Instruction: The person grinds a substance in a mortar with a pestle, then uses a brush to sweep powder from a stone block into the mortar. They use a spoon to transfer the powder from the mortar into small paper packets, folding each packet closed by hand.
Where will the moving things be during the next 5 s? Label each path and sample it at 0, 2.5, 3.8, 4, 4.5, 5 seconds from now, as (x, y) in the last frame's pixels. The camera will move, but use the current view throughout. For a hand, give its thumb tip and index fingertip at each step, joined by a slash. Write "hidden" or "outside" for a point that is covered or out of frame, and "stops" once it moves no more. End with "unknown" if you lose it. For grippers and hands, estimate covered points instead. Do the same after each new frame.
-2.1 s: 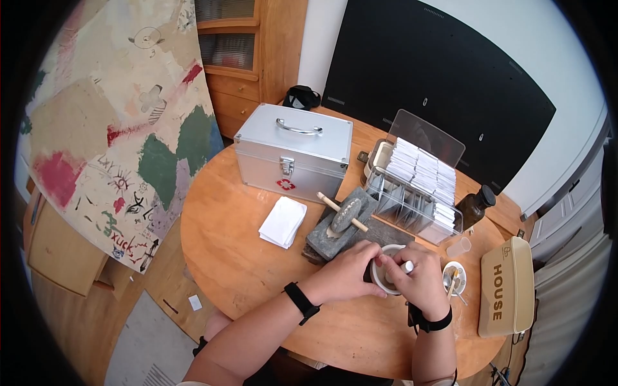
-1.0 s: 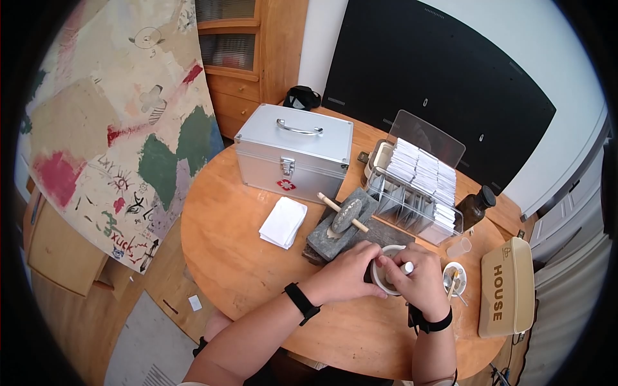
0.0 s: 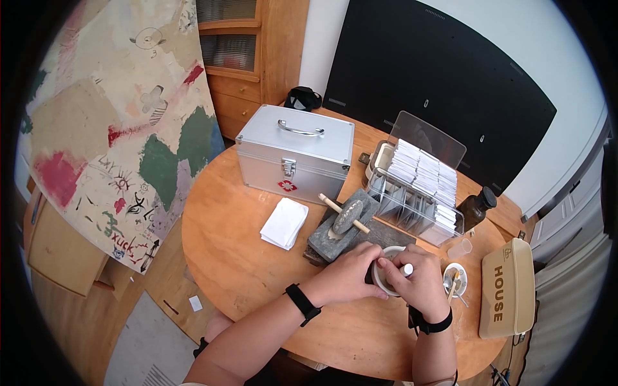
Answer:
right hand: (383, 264)/(391, 267) (381, 265)/(389, 268) (379, 266)/(386, 267) (379, 266)/(385, 268) (381, 265)/(388, 266) (394, 257)/(401, 262)

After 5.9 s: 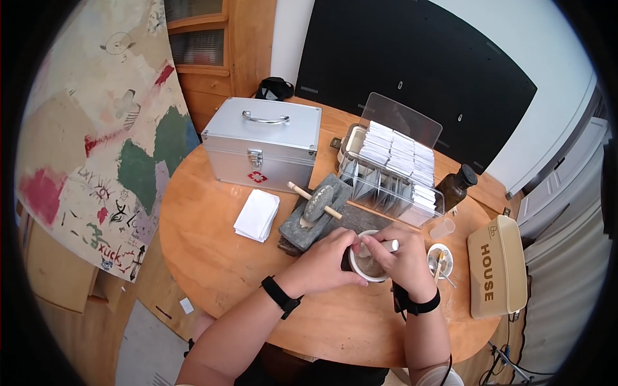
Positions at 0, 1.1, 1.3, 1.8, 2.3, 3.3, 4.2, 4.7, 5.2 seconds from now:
right hand: (370, 237)/(376, 243) (367, 241)/(374, 246) (374, 238)/(382, 243) (369, 238)/(377, 240) (365, 245)/(374, 248) (372, 237)/(379, 241) (360, 253)/(368, 250) (368, 252)/(373, 251) (368, 252)/(373, 250)

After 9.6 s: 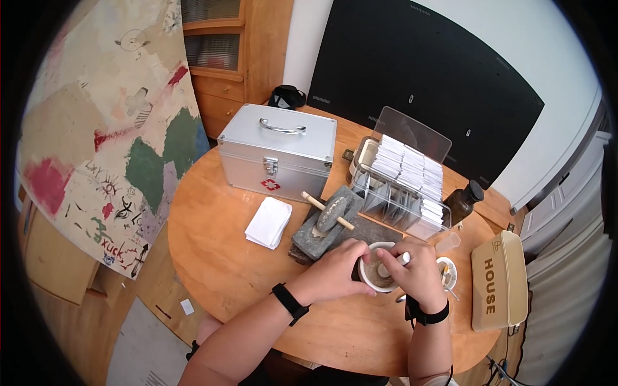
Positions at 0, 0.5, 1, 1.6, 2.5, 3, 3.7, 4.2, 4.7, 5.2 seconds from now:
right hand: (379, 254)/(390, 258) (379, 254)/(388, 259) (381, 253)/(389, 256) (376, 254)/(381, 254) (382, 252)/(389, 255) (384, 255)/(391, 257) (376, 255)/(382, 257) (379, 259)/(386, 260) (386, 253)/(392, 260) (388, 244)/(393, 250)

